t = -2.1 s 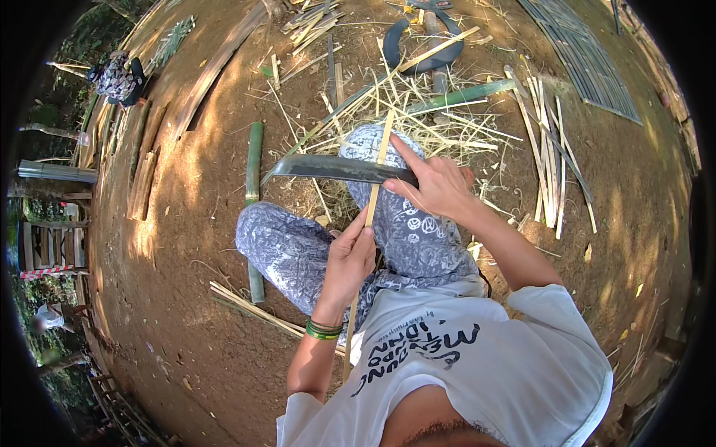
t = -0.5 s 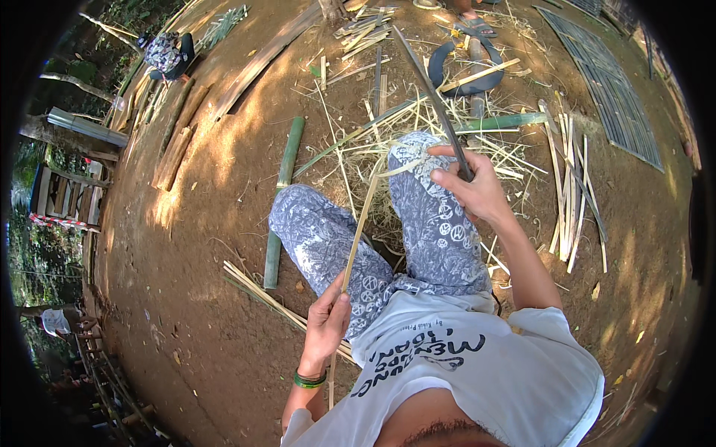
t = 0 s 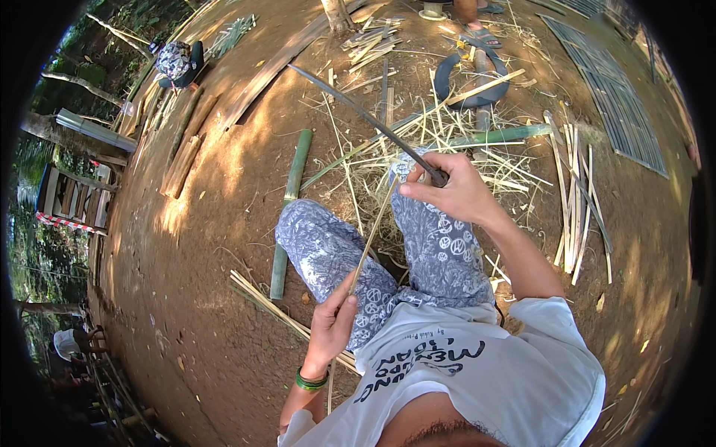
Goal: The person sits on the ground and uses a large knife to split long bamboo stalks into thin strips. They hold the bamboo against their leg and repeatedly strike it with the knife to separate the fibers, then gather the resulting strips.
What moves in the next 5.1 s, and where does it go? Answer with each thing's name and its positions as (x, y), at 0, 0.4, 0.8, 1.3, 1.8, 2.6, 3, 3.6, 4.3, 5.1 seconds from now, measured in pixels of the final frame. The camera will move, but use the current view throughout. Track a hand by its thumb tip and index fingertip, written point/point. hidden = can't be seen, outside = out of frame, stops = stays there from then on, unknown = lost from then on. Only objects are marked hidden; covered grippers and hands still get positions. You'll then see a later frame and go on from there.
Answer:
machete with reddish handle: (386, 132) (354, 147) (432, 27) (335, 46) (339, 40) (436, 38) (440, 47) (452, 42) (458, 43) (504, 46)
thin bamboo strip with green back: (354, 285) (344, 271) (260, 283) (74, 270) (243, 121) (338, 87) (336, 84) (341, 66) (366, 88) (322, 85)
left hand: (353, 299)/(354, 273) (340, 297)/(341, 270) (262, 287)/(260, 266) (74, 262)/(70, 259) (189, 184)/(188, 178) (197, 194)/(214, 178) (205, 190)/(215, 176) (198, 194)/(212, 191) (192, 208)/(205, 210) (175, 224)/(176, 213)
right hand: (407, 183)/(416, 184) (402, 174)/(404, 167) (435, 74)/(442, 63) (331, 119)/(322, 114) (309, 47)/(309, 60) (404, 36)/(409, 41) (420, 38)/(415, 40) (438, 31)/(427, 30) (451, 26)/(438, 25) (474, 28)/(472, 36)

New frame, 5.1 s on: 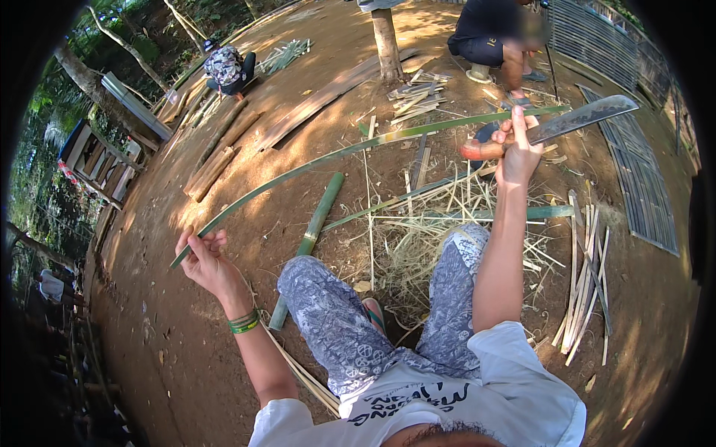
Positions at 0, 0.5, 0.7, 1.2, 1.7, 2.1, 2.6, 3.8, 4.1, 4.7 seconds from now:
machete with reddish handle: (543, 132) (563, 171) (570, 163) (523, 152) (436, 275) (437, 275) (439, 273) (440, 275) (448, 279) (436, 263)
thin bamboo strip with green back: (364, 145) (403, 247) (445, 264) (461, 239) (455, 240) (455, 243) (456, 246) (442, 259) (444, 260) (446, 267)
left hand: (191, 237)/(193, 226) (242, 302)/(274, 287) (254, 341)/(317, 329) (422, 299)/(435, 286) (437, 281)/(449, 272) (436, 285)/(449, 277) (437, 287)/(450, 281) (416, 304)/(420, 297) (427, 285)/(429, 284) (437, 281)/(447, 270)
right hand: (518, 110)/(514, 117) (547, 160)/(541, 157) (551, 155)/(545, 151) (515, 176)/(523, 165) (447, 296)/(468, 251) (449, 293)/(472, 250) (451, 291)/(477, 250) (451, 304)/(474, 260) (463, 311)/(477, 284) (458, 294)/(477, 290)

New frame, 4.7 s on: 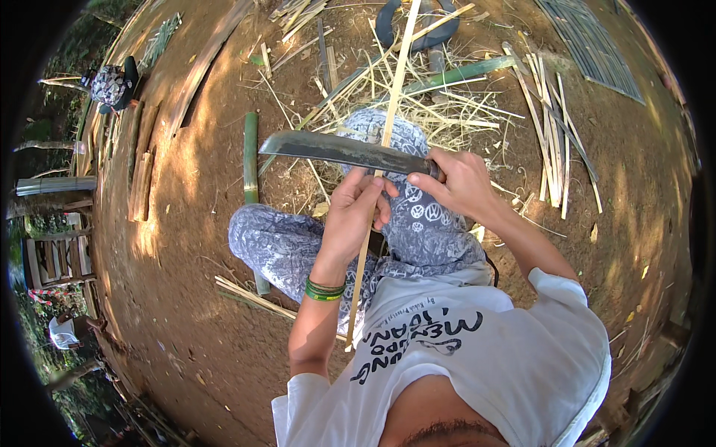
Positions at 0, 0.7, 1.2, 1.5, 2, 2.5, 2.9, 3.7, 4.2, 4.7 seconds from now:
machete with reddish handle: (371, 156) (369, 153) (368, 170) (374, 181) (518, 85) (423, 141) (389, 172) (371, 169) (373, 167) (373, 162)
thin bamboo strip with green back: (383, 156) (380, 177) (380, 179) (385, 182) (375, 201) (419, 187) (414, 186) (383, 183) (382, 176) (388, 166)
left hand: (379, 176)/(386, 159) (372, 205)/(375, 179) (379, 184)/(388, 174) (381, 196)/(389, 201) (371, 248)/(373, 218) (416, 187)/(426, 178) (412, 188)/(428, 188) (383, 178)/(391, 196) (379, 201)/(392, 202) (387, 180)/(401, 181)
right hand: (411, 182)/(432, 169) (399, 176)/(429, 169) (403, 188)/(430, 173) (407, 197)/(438, 178) (516, 109)/(510, 130) (453, 181)/(470, 181) (418, 192)/(450, 179) (397, 185)/(433, 169) (405, 179)/(439, 170) (401, 178)/(437, 167)

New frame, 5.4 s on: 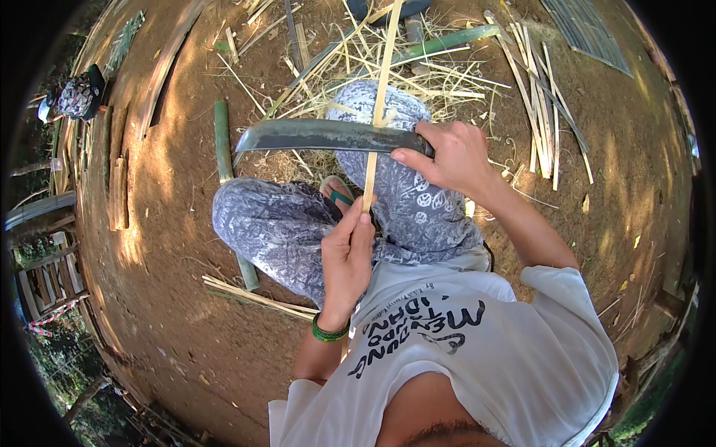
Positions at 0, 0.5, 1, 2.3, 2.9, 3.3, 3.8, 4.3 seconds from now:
machete with reddish handle: (360, 137) (361, 153) (369, 147) (389, 119) (348, 40) hidden hidden outside
thin bamboo strip with green back: (369, 190) (376, 166) (380, 155) (375, 209) (369, 149) (248, 71) (85, 60) (106, 39)
left hand: (366, 217)/(372, 195) (371, 202)/(383, 194) (376, 192)/(378, 171) (362, 288)/(367, 276) (357, 216)/(351, 188) (255, 258)/(234, 238) (123, 258)/(109, 249) (118, 224)/(107, 216)
right hand: (393, 164)/(426, 149) (402, 167)/(432, 154) (401, 165)/(435, 155) (419, 141)/(441, 135) (375, 111)/(377, 90) unknown

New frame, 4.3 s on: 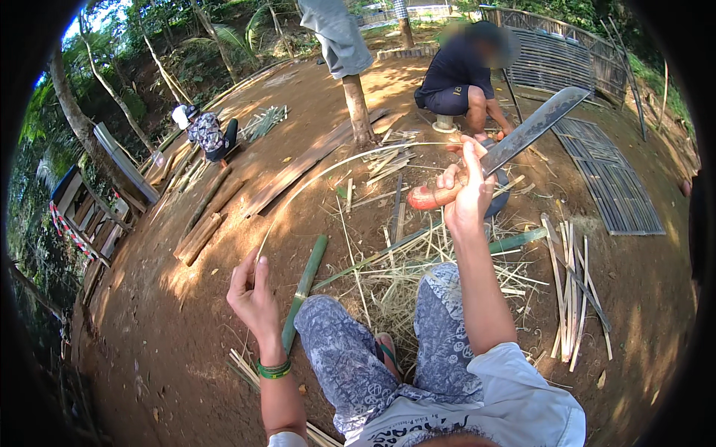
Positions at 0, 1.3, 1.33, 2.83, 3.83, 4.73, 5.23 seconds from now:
machete with reddish handle: (498, 156) (508, 175) (505, 180) (415, 303) (413, 314) (414, 314) (414, 323)
thin bamboo strip with green back: (336, 167) (406, 284) (409, 285) (425, 305) (425, 312) stops
left hand: (261, 261)/(255, 250) (392, 326)/(405, 315) (396, 323)/(408, 313) (420, 317)/(426, 323) (420, 325)/(430, 317) (418, 333)/(425, 318) (411, 344)/(417, 328)
right hand: (471, 145)/(465, 140) (487, 190)/(481, 186) (486, 199)/(480, 195) (427, 317)/(443, 276) (433, 326)/(446, 287) (428, 328)/(447, 281) (427, 336)/(448, 284)

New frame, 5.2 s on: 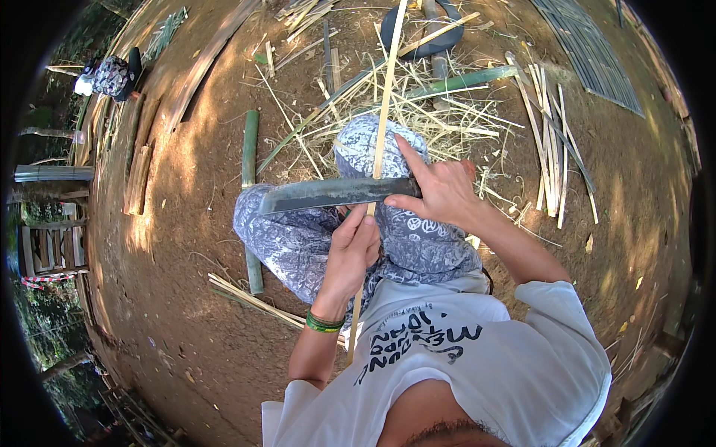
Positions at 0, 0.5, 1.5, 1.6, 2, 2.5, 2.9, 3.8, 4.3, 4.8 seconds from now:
machete with reddish handle: (367, 191) (367, 199) (363, 168) (364, 165) (367, 163) (372, 168) (372, 169) (451, 79) (458, 6) outside
thin bamboo strip with green back: (377, 173) (373, 175) (382, 174) (382, 172) (380, 185) (372, 222) (363, 249) (352, 263) (312, 173) (252, 79)
left hand: (370, 220)/(372, 195) (366, 238)/(366, 210) (381, 184)/(384, 185) (380, 183)/(384, 184) (375, 212)/(378, 211) (366, 258)/(369, 255) (355, 292)/(357, 289) (328, 339)/(328, 335) (253, 259)/(252, 260) (198, 140)/(190, 144)
right hand: (387, 206)/(402, 133) (389, 206)/(404, 136) (386, 180)/(401, 123) (386, 179)/(401, 122) (389, 179)/(404, 121) (393, 182)/(409, 122) (394, 184)/(414, 120) (453, 125)/(443, 120) (422, 45)/(419, 32) outside

